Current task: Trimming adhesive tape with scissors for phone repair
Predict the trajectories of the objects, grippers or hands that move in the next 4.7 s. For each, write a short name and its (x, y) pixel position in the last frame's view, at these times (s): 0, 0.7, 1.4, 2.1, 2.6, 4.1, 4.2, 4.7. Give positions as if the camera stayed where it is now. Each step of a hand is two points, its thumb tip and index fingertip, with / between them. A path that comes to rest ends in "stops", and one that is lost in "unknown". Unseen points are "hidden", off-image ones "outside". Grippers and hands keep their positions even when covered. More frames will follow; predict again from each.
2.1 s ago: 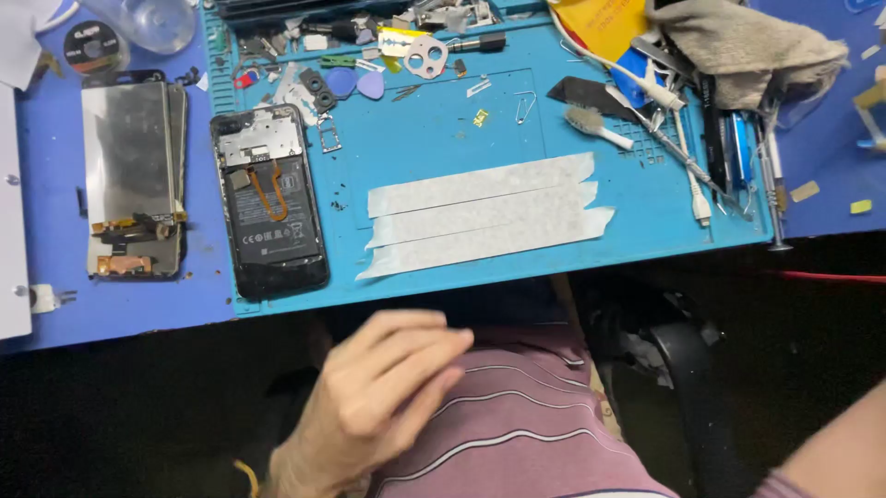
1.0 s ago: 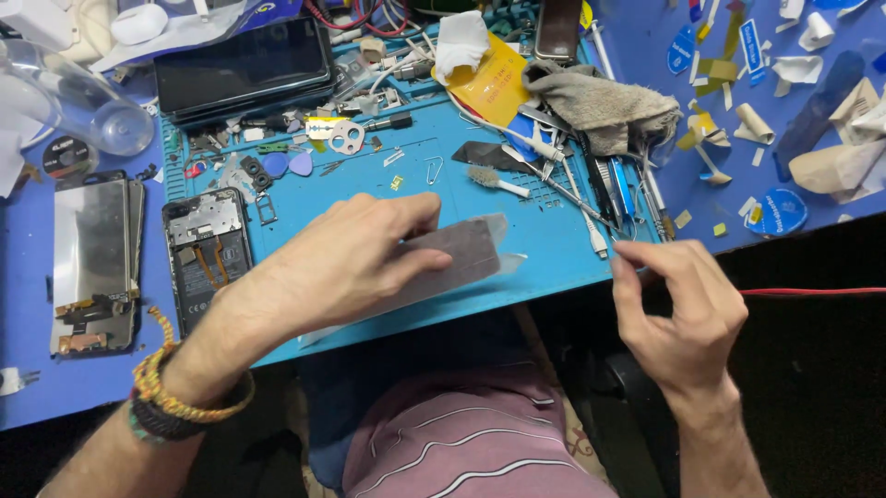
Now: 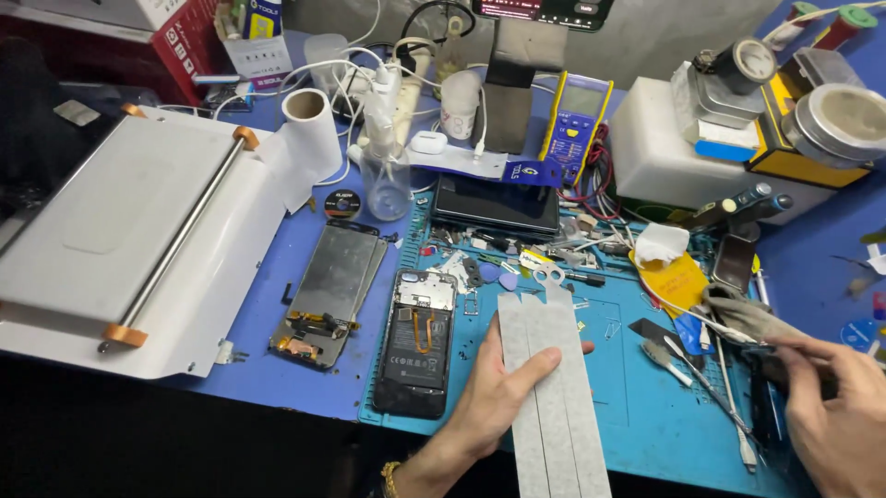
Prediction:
phone panel covered in white masking tape: (551, 401) (560, 411) (557, 410) (560, 417) stops
small metal scissors: (759, 349) (643, 435) (658, 426) (644, 399) (634, 356) (620, 353) (627, 352) (619, 352)
left hand: (559, 349)/(547, 311) (572, 371)/(587, 357) (569, 381)/(586, 376) (570, 393)/(573, 383) (575, 403)/(564, 411) (579, 407)/(576, 405) (579, 404)/(582, 397) (577, 402)/(583, 392)
right hand: (788, 346)/(780, 339) (647, 459)/(635, 423) (669, 437)/(662, 413) (617, 405)/(641, 393) (587, 363)/(617, 354) (601, 368)/(604, 336) (603, 366)/(605, 333) (596, 360)/(604, 334)

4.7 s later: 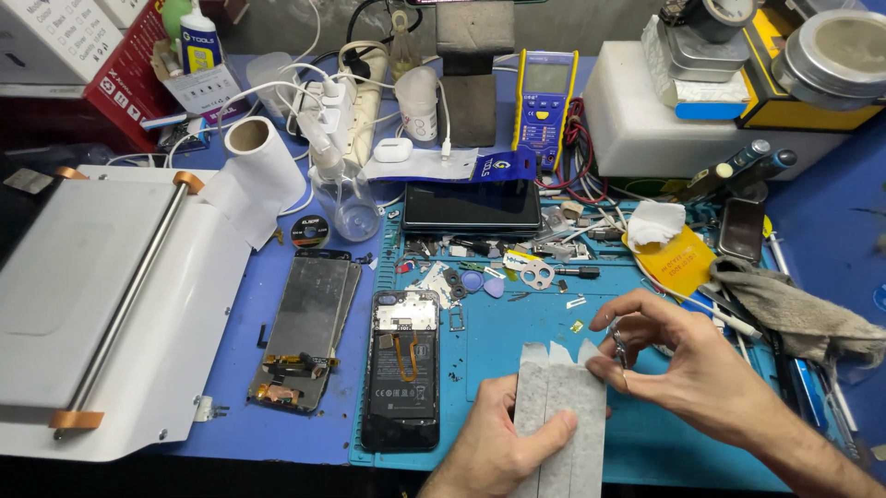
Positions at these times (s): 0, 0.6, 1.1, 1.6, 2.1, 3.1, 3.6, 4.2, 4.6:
phone panel covered in white masking tape: (561, 433) (555, 439) (550, 444) (557, 437) (558, 442) (563, 451) (559, 448) (563, 449) (557, 458)
small metal scissors: (619, 349) (626, 347) (670, 330) (667, 372) (621, 341) (607, 346) (605, 341) (590, 344) (585, 343)
left hand: (575, 414)/(582, 401) (574, 409)/(593, 398) (566, 400)/(582, 385) (570, 405)/(580, 392) (576, 412)/(559, 420) (583, 417)/(558, 426) (581, 415)/(559, 427) (583, 415)/(564, 427) (584, 426)/(564, 433)
right hand: (591, 365)/(597, 335) (599, 368)/(602, 335) (633, 356)/(633, 321) (631, 391)/(636, 368) (591, 369)/(608, 343) (582, 365)/(593, 335) (583, 376)/(579, 336) (571, 375)/(569, 347) (566, 376)/(568, 353)

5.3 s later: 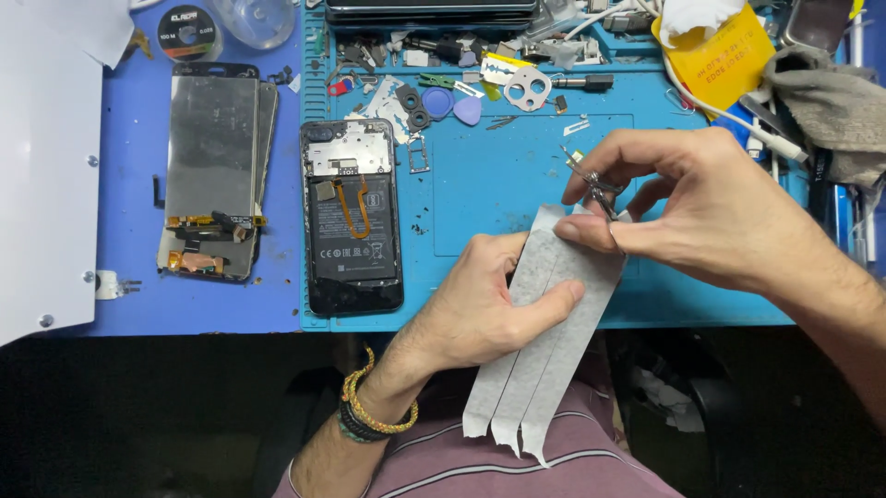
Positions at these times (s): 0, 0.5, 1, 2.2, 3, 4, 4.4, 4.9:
phone panel covered in white masking tape: (541, 329) (543, 333) (541, 315) (544, 301) (543, 304) (541, 305) (537, 310) (539, 312)
small metal scissors: (595, 187) (566, 182) (746, 124) (624, 248) (617, 244) (629, 247) (648, 245) (638, 247)
left hand: (578, 288)/(558, 293) (576, 285)/(542, 297) (570, 273)/(567, 264) (566, 253)/(569, 216) (566, 255)/(571, 223) (567, 261)/(570, 239) (569, 266)/(572, 239) (570, 271)/(574, 243)
right hand: (563, 228)/(572, 205) (532, 225)/(554, 196) (656, 173)/(666, 126) (582, 319)/(673, 267) (572, 314)/(664, 266) (596, 319)/(670, 283) (613, 322)/(690, 273) (600, 315)/(678, 253)

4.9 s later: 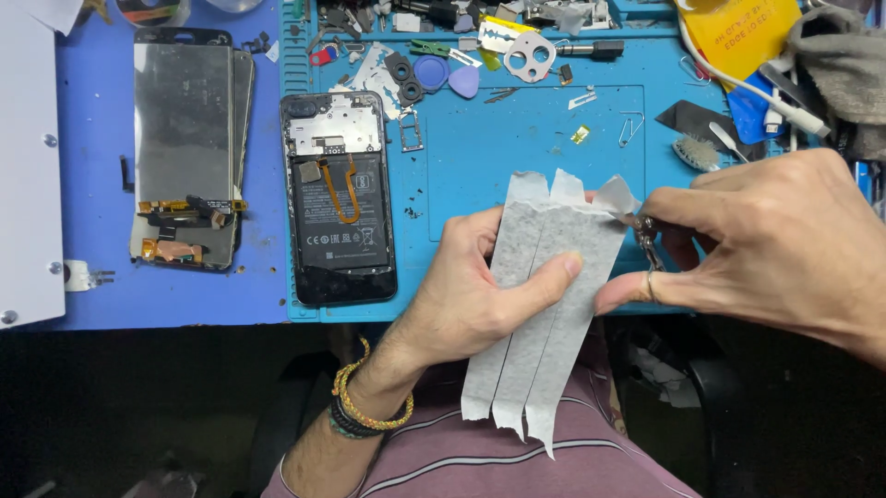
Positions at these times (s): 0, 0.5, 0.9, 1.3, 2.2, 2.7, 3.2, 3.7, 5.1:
small metal scissors: (645, 235) (643, 233) (649, 235) (670, 245) (657, 236) (656, 237) (666, 235) (674, 229) (663, 229)
left hand: (574, 263)/(578, 232) (575, 264)/(581, 231) (575, 268)/(585, 231) (581, 274)/(584, 256) (582, 275)/(592, 239) (584, 276)/(603, 232) (584, 273)/(599, 241) (585, 271)/(614, 213) (587, 273)/(611, 219)
right hand: (604, 307)/(688, 241) (601, 304)/(698, 241) (614, 317)/(709, 244) (645, 332)/(719, 250) (632, 318)/(737, 237) (635, 319)/(722, 236) (647, 308)/(721, 234) (652, 290)/(708, 225) (641, 300)/(722, 230)

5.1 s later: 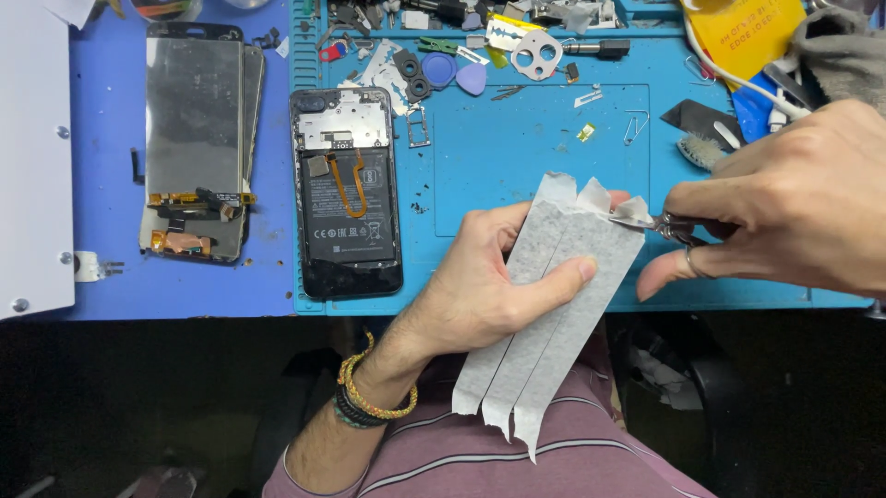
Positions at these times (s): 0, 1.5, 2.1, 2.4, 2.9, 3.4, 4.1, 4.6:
phone panel covered in white masking tape: (545, 311) (541, 305) (535, 307) (546, 315) (548, 309) (551, 311) (538, 294) (545, 299)
small metal scissors: (667, 225) (696, 201) (664, 226) (642, 231) (740, 156) (678, 166) (635, 165) (697, 230)
small scrap of white tape: hidden (672, 171) (648, 199) (648, 199) (648, 199) (611, 185) (606, 197) (615, 189)
left hand: (593, 266)/(617, 214) (593, 262)/(617, 210) (593, 243)/(598, 223) (618, 251)/(621, 232) (611, 246)/(607, 181) (614, 246)/(600, 143) (580, 211)/(567, 152) (590, 238)/(577, 220)
right hand: (645, 296)/(725, 227) (652, 287)/(760, 217) (643, 278)/(718, 229) (626, 256)/(704, 224) (651, 191)/(653, 156) (608, 191)/(619, 178) (609, 196)/(643, 158) (663, 309)/(708, 234)

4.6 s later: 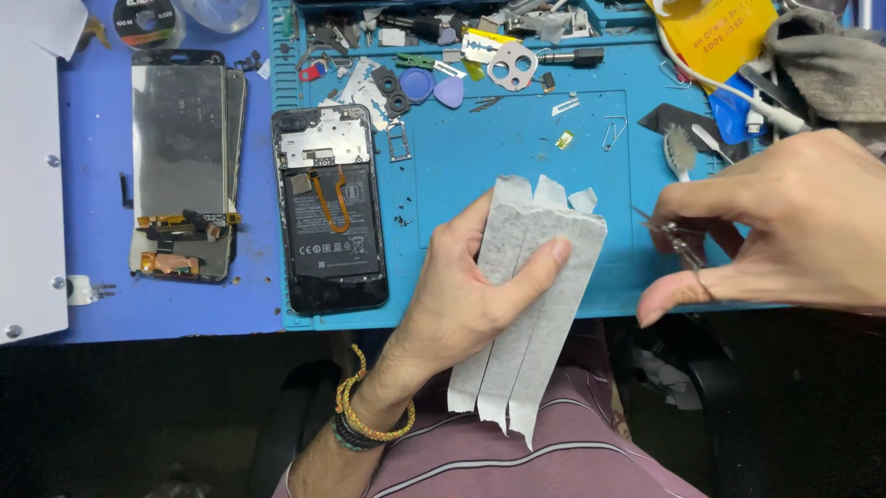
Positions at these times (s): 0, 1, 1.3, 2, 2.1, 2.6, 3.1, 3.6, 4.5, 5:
small metal scissors: (671, 234) (629, 183) (653, 224) (615, 229) (616, 230) (614, 233) (615, 236) (622, 231) (621, 239) (638, 240)
left hand: (561, 246)/(550, 228) (569, 262)/(559, 239) (569, 253)/(560, 231) (574, 261)/(566, 248) (573, 262)/(564, 251) (574, 265)/(565, 250) (575, 268)/(567, 252) (576, 266)/(567, 253) stops
right hand: (642, 313)/(683, 238) (593, 218)/(603, 198) (623, 297)/(660, 228) (601, 304)/(657, 220) (602, 308)/(656, 223) (599, 309)/(654, 221) (609, 323)/(653, 231) (615, 312)/(677, 229) (607, 330)/(662, 236) (627, 338)/(676, 246)

